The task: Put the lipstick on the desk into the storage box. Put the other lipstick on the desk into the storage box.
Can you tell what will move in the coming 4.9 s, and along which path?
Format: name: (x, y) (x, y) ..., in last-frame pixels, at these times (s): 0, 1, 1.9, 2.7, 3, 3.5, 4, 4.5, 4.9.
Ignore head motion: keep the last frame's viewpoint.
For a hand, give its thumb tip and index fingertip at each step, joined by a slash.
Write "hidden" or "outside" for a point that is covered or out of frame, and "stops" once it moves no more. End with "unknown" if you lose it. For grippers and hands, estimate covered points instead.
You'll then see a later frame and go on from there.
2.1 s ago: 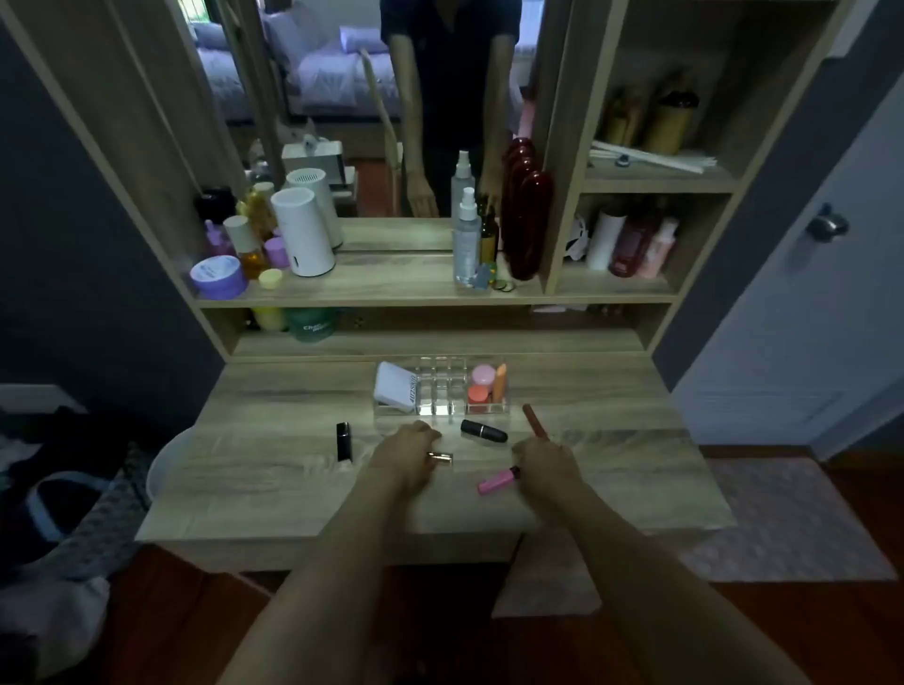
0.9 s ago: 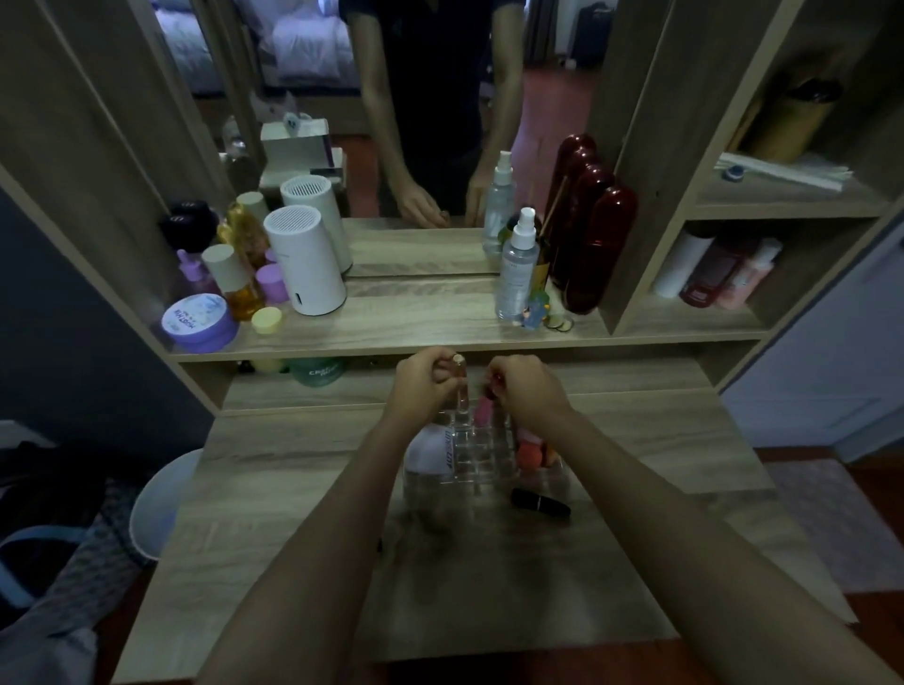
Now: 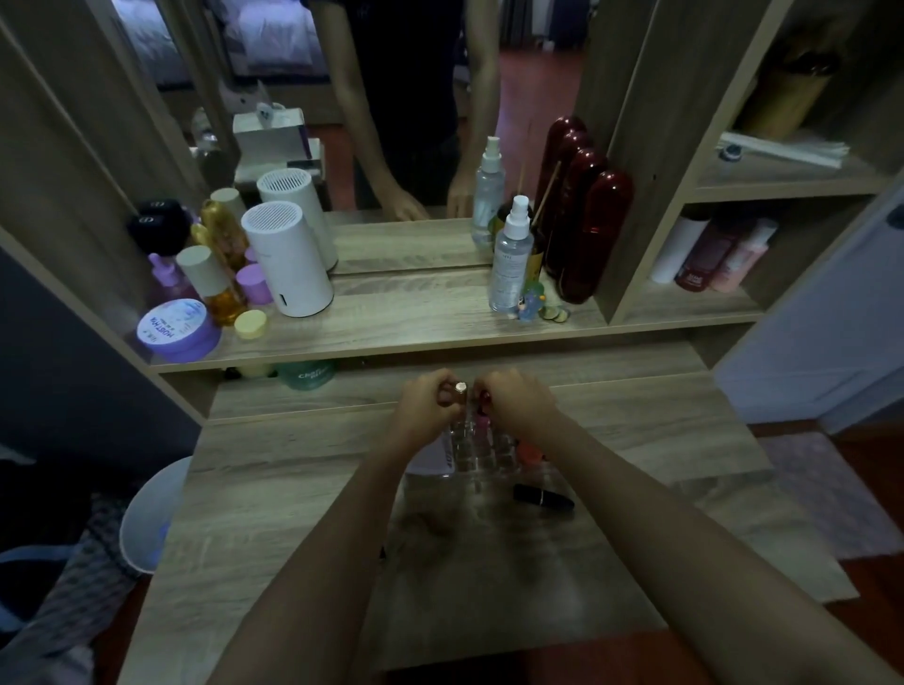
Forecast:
slim reddish-brown lipstick: hidden (605, 488) (509, 391) (499, 400) stops
square black lipstick: (374, 540) (374, 540) (374, 540) (374, 540) (374, 540) (374, 540) (393, 532) (425, 473) (445, 424)
rounded black lipstick: (542, 497) (542, 497) (542, 497) (542, 497) (542, 497) (542, 497) (541, 507) (561, 493) (542, 418)
left hand: (454, 410)/(459, 392) (463, 420)/(466, 389) (441, 421)/(438, 388) (409, 419)/(406, 391) (404, 420)/(402, 396) (375, 501)/(351, 500) (389, 537)/(390, 514) (426, 458)/(446, 438) (449, 432)/(447, 411)
right hand: (482, 406)/(478, 401) (608, 500)/(616, 493) (525, 396)/(518, 383) (502, 407)/(500, 399) (509, 401)/(497, 379) (564, 501)/(568, 495) (559, 522)/(552, 516) (569, 496)/(562, 486) (546, 420)/(541, 406)

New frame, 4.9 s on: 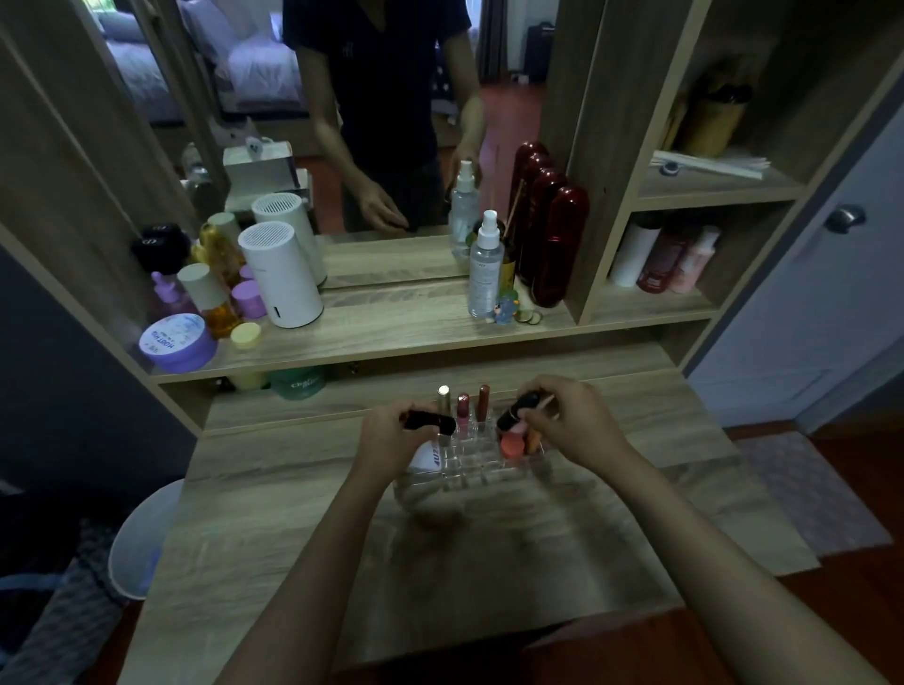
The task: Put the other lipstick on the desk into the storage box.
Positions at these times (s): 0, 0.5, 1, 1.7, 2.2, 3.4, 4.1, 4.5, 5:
square black lipstick: (429, 421) (441, 416) (444, 422) (445, 430) stops
rounded black lipstick: (518, 410) (472, 416) (469, 424) stops
left hand: (434, 428)/(431, 409) (449, 436)/(433, 404) (451, 439)/(435, 408) (441, 446)/(446, 417) (445, 446)/(449, 425) (449, 399)/(445, 385) (450, 400)/(444, 383) (451, 400)/(445, 382) (413, 388)/(409, 375)
right hand: (522, 411)/(516, 398) (475, 416)/(471, 401) (476, 415)/(465, 405) (476, 424)/(475, 419) (473, 426)/(473, 418) (483, 378)/(481, 379) (485, 381)/(485, 380) (481, 387)/(481, 378) (510, 365)/(517, 354)

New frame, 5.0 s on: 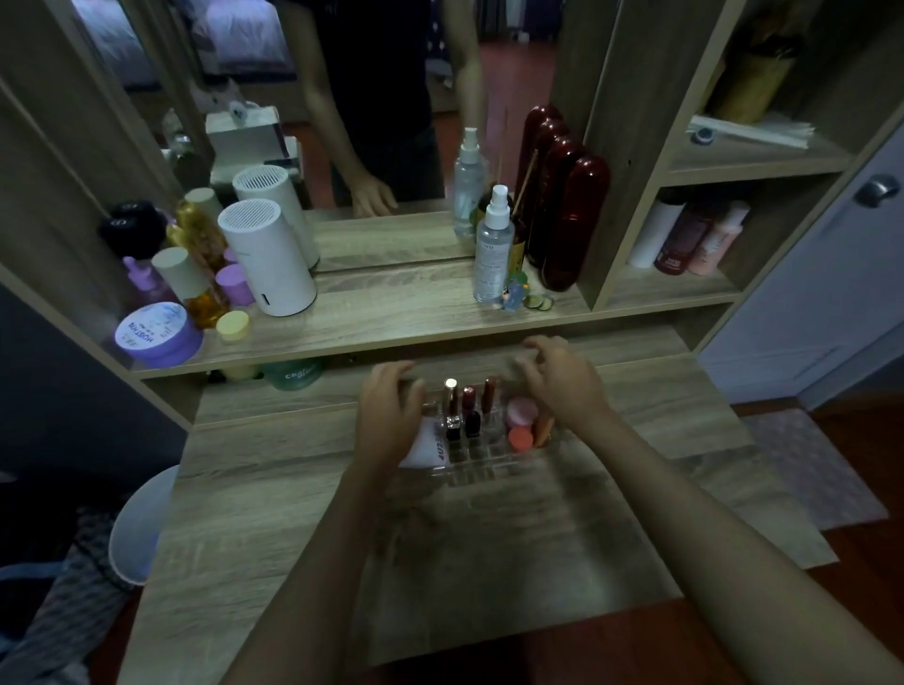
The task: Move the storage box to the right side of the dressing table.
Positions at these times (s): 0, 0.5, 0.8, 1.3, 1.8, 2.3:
gold-capped lip gloss tube: (451, 398) (451, 398) (456, 399) (527, 390) (597, 382) (619, 378)
pink lipstick tube: (469, 401) (469, 401) (474, 400) (545, 392) (616, 384) (638, 379)
slim reddish-brown lipstick: (489, 395) (489, 395) (494, 397) (564, 389) (633, 380) (656, 377)
square black lipstick: (452, 428) (452, 428) (460, 429) (533, 418) (607, 410) (630, 406)
rounded black lipstick: (472, 422) (472, 422) (479, 424) (551, 414) (621, 407) (644, 403)
clear acrylic storage box: (476, 438) (476, 438) (480, 435) (552, 425) (622, 417) (644, 414)
left hand: (416, 381)/(411, 366) (382, 453)/(393, 450) (405, 458)/(401, 445) (471, 447)/(465, 435) (544, 441)/(534, 428) (568, 434)/(556, 424)
right hand: (520, 356)/(526, 343) (559, 436)/(559, 456) (556, 431)/(562, 451) (630, 426)/(629, 437) (703, 410)/(698, 417) (726, 416)/(725, 426)

